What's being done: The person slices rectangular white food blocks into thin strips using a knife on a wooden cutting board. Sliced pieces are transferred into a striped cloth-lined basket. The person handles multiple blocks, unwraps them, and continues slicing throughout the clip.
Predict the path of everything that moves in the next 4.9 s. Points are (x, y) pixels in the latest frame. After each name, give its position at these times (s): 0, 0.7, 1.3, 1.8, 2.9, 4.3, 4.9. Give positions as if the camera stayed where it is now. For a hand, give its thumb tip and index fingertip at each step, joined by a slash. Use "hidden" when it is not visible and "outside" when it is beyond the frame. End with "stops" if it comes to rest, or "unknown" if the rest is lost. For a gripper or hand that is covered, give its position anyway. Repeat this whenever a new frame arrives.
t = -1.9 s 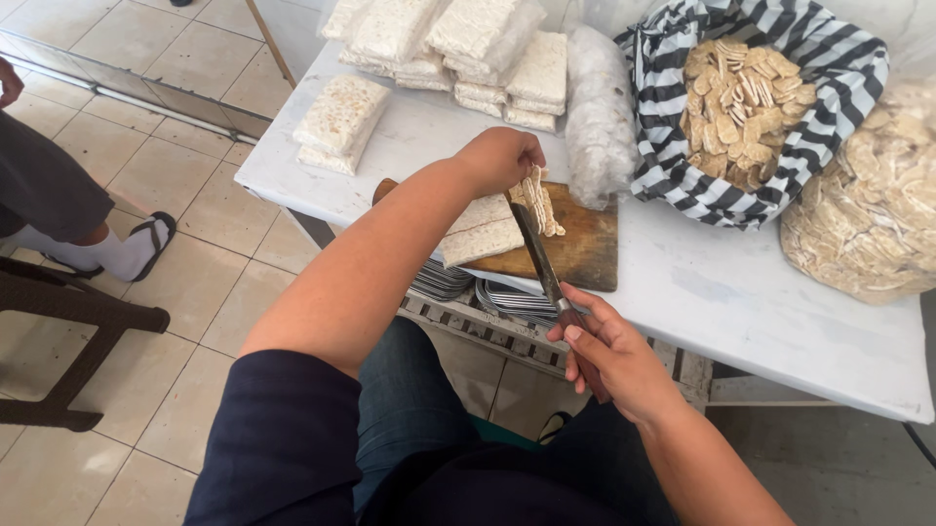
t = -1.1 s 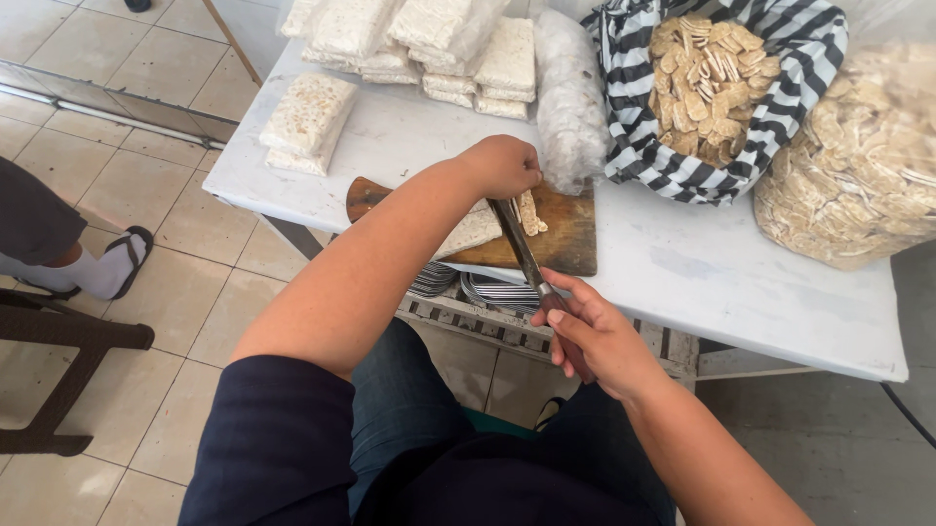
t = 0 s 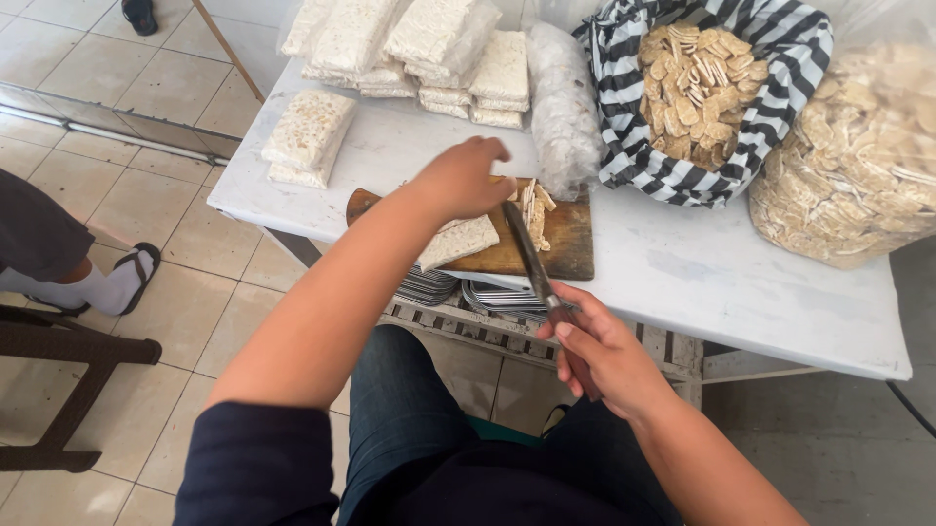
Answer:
knife with brown wooden handle: (548, 297) (552, 303) (573, 300) (549, 297) (579, 302) (581, 298) (543, 281)
pair of white tempeh blocks: (455, 237) (455, 237) (455, 237) (456, 228) (463, 223) (480, 228) (464, 230)
left hand: (511, 191)/(501, 161) (529, 187)/(542, 179) (524, 182)/(529, 167) (468, 269)/(451, 198) (502, 226)/(530, 191) (476, 204)/(503, 164) (449, 251)/(425, 206)
right hand: (562, 326)/(551, 286) (564, 335)/(556, 294) (586, 331)/(575, 292) (564, 326)/(559, 297) (591, 331)/(586, 308) (582, 345)/(589, 306) (552, 317)/(552, 288)

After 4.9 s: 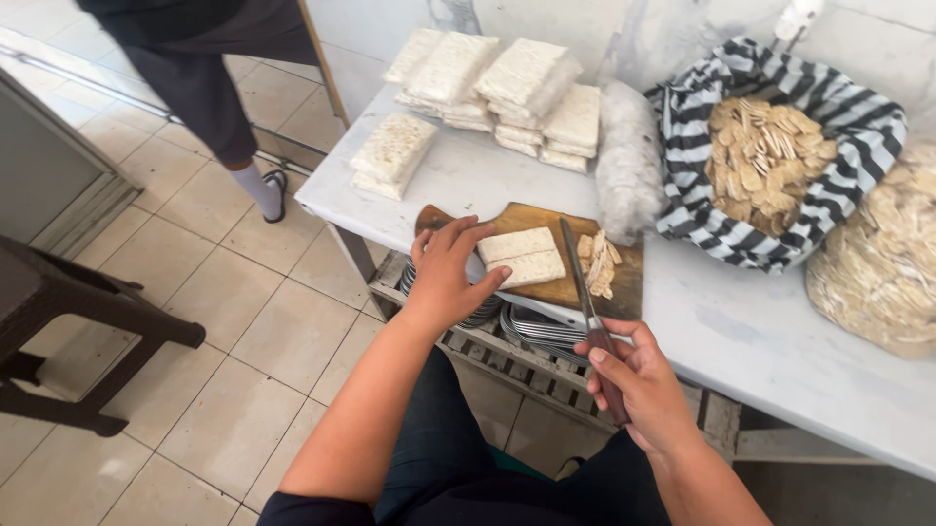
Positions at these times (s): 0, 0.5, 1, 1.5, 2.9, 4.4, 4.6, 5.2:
knife with brown wooden handle: (591, 317) (592, 317) (600, 329) (647, 350) (635, 322) (590, 324) stops
left hand: (504, 274)/(488, 230) (516, 301)/(495, 231) (520, 303)/(505, 228) (528, 296)/(516, 222) (561, 239)/(569, 216) (546, 278)/(545, 249) (546, 278)/(548, 252) (547, 277)/(548, 256)
right hand: (596, 352)/(598, 325) (599, 346)/(600, 324) (608, 360)/(605, 339) (657, 389)/(653, 360) (638, 354)/(639, 331) (602, 350)/(602, 337) (599, 350)/(601, 340) (594, 353)/(597, 347)

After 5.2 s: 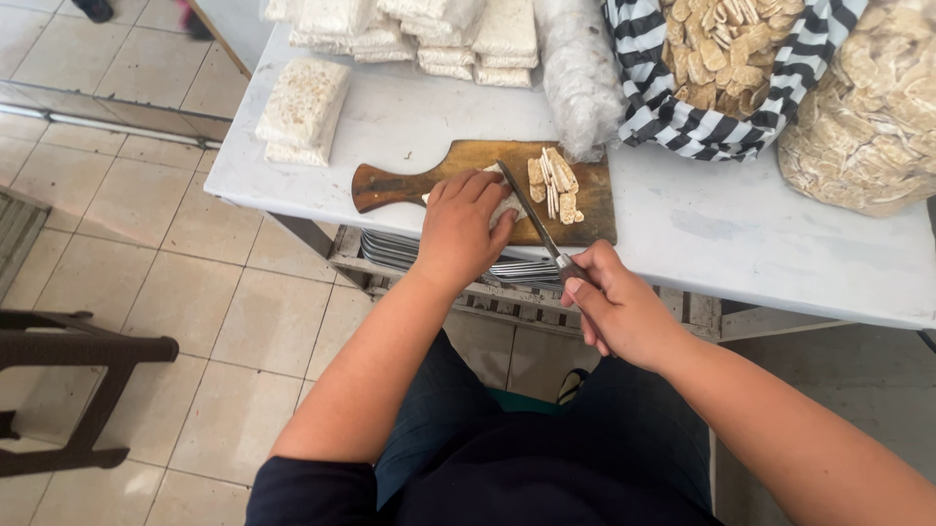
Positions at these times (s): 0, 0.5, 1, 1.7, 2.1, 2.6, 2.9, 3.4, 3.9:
right hand: (574, 284)/(575, 276) (576, 298)/(577, 294) (577, 284)/(578, 276) (560, 274)/(563, 271) (570, 272)/(574, 266) (573, 287)/(576, 283) (552, 267)/(557, 263) (573, 271)/(574, 266) (558, 270)/(561, 268)

